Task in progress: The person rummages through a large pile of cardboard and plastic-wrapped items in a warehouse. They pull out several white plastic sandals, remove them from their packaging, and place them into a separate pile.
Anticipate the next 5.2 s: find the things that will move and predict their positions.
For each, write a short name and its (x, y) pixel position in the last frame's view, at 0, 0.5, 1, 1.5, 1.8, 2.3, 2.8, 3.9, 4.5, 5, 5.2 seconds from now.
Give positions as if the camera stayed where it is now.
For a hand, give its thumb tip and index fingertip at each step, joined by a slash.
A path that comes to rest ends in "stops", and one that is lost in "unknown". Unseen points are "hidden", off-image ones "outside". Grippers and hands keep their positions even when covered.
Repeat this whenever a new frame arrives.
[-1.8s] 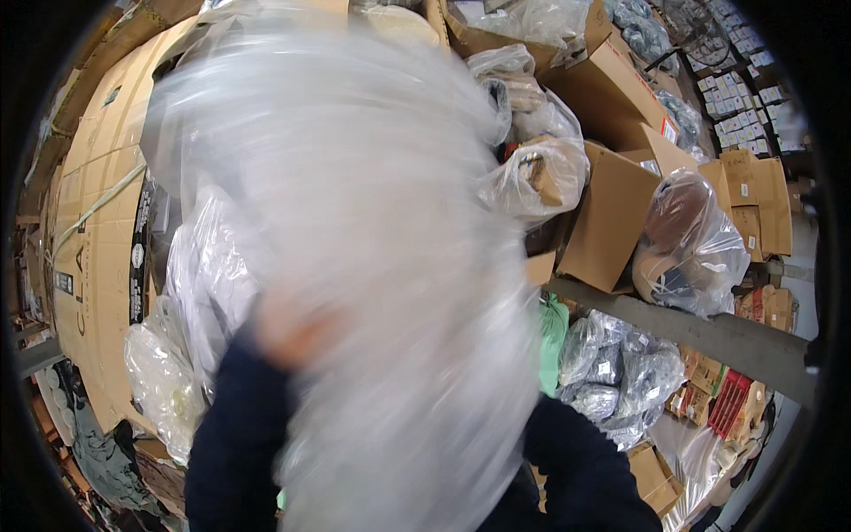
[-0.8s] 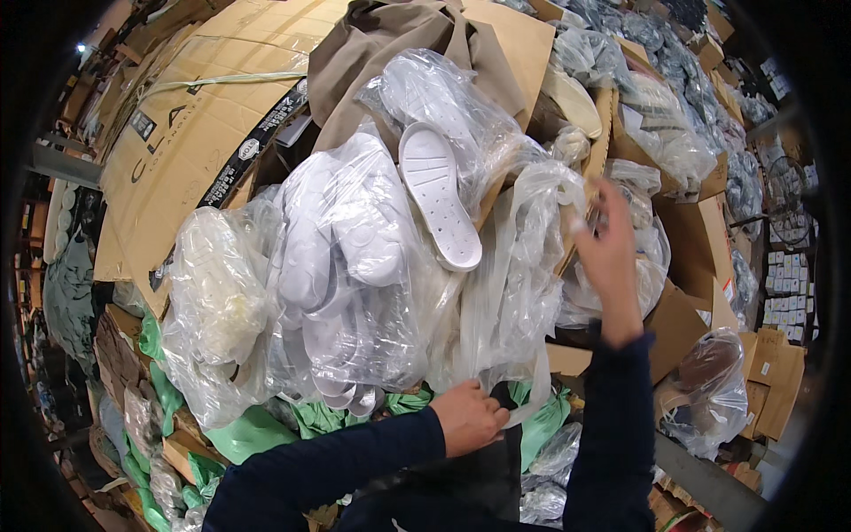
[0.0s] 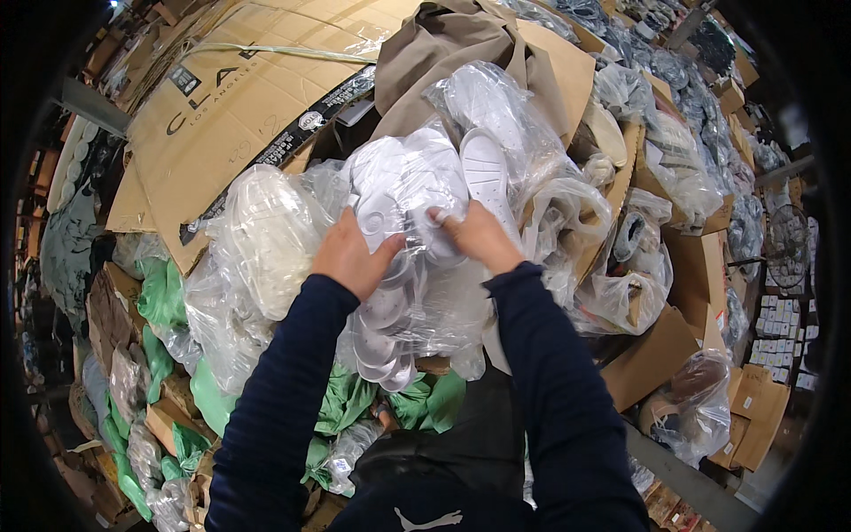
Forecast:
large clear bag of white soles: (410, 239) (457, 227) (648, 295) (670, 282) (611, 256) (563, 236) (584, 236) stops
white shoe sole: (488, 180) (488, 180) (488, 180) (488, 180) (489, 196) (420, 157) (423, 193) (435, 219) (403, 336) (174, 433) (166, 443)
white shoe sole: hidden hidden hidden hidden hidden hidden hidden hidden (561, 310) (200, 404) (183, 414)
small clear bag with white soles: (499, 117) (499, 117) (499, 117) (499, 117) (499, 117) (499, 117) (495, 135) (518, 174) stops
clear bag of cream soles: (273, 239) (273, 239) (317, 248) (336, 253) stops
left hand: (399, 244)/(351, 209) (449, 300)/(402, 232) (376, 305)/(355, 260) (525, 298)/(506, 271) (484, 210)/(460, 196) (408, 170)/(406, 176) (400, 197)/(410, 192) (439, 234)/(429, 231) (423, 380)/(408, 327) (194, 429)/(227, 401) (181, 430)/(202, 408)
right hand: (437, 213)/(467, 214) (495, 263)/(516, 237) (743, 347)/(732, 316) (746, 320)/(734, 298) (615, 291)/(639, 290) (547, 250)/(577, 257) (536, 164)/(534, 172) (584, 216)/(592, 207) (545, 436)/(562, 402) (290, 524)/(284, 505) (296, 505)/(289, 491)

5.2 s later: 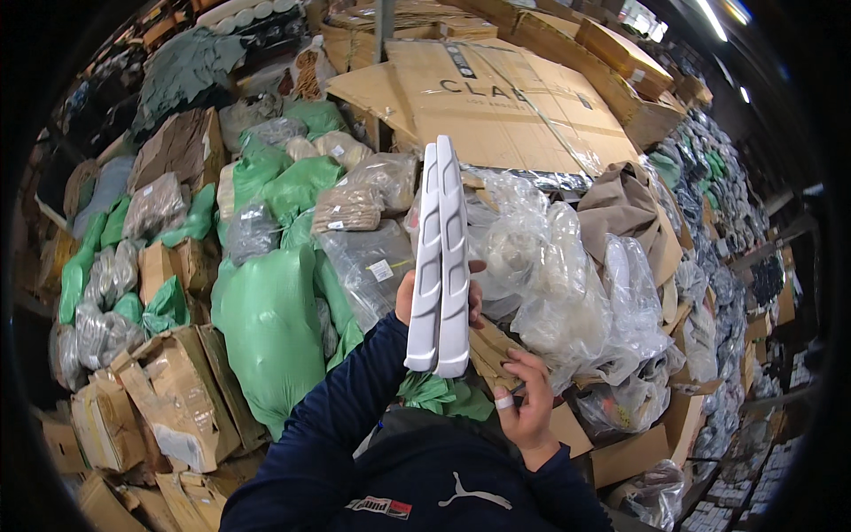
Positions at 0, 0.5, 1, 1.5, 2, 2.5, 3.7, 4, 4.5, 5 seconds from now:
white shoe sole: (424, 259) (359, 276) (320, 286) (332, 320) (277, 372) (464, 199) (547, 308) (463, 351) (287, 440) hidden
white shoe sole: (452, 257) (388, 268) (350, 272) (298, 309) (267, 332) (472, 202) (559, 305) (483, 341) (308, 439) hidden
clear bag of cream soles: (565, 273) (565, 273) (565, 273) (565, 273) (547, 256) (651, 319) (629, 304) (633, 297) stops
left hand: (427, 266)/(483, 266) (381, 275)/(430, 270) (345, 276)/(398, 263) (331, 330)/(341, 331) (276, 382)/(278, 375) (444, 195)/(448, 203) (538, 328)/(528, 318) (452, 375)/(442, 355) (321, 474)/(303, 470) (315, 437)/(299, 435)
right hand: (497, 387)/(508, 368) (523, 457)/(534, 456) (527, 459)/(539, 469) (571, 339)/(582, 331) (539, 247)/(541, 263) (651, 309)/(653, 311) (597, 313)/(609, 307) (604, 317)/(618, 302) (512, 182)/(540, 198) (538, 172)/(539, 186)

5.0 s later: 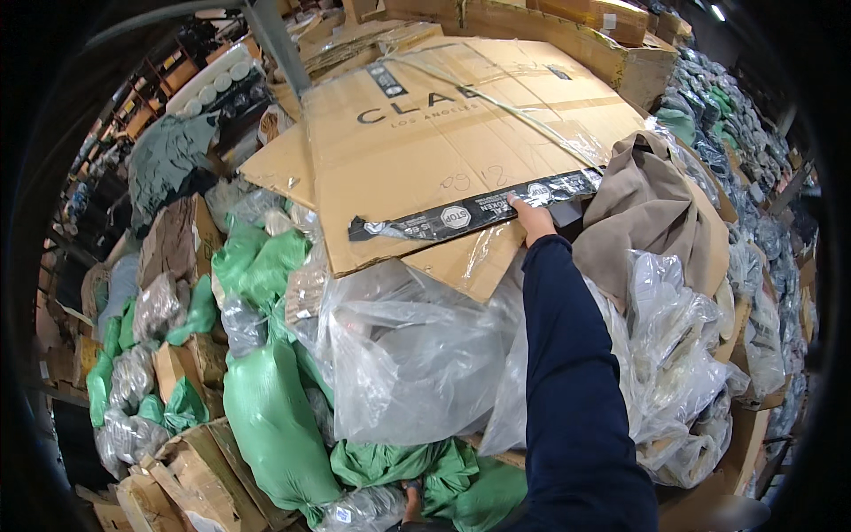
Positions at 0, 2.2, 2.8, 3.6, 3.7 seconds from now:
white shoe sole: hidden (434, 499) (310, 331) outside outside
white shoe sole: hidden (489, 455) (342, 324) outside outside
flattened CLAE cardboard box: (445, 133) (535, 282) stops
brown cloth: (645, 213) (769, 191) (637, 278) stops
left hand: outside (424, 520)/(430, 495) (295, 335)/(313, 329) outside outside
right hand: (509, 194)/(520, 209) (686, 206)/(678, 190) outside outside outside

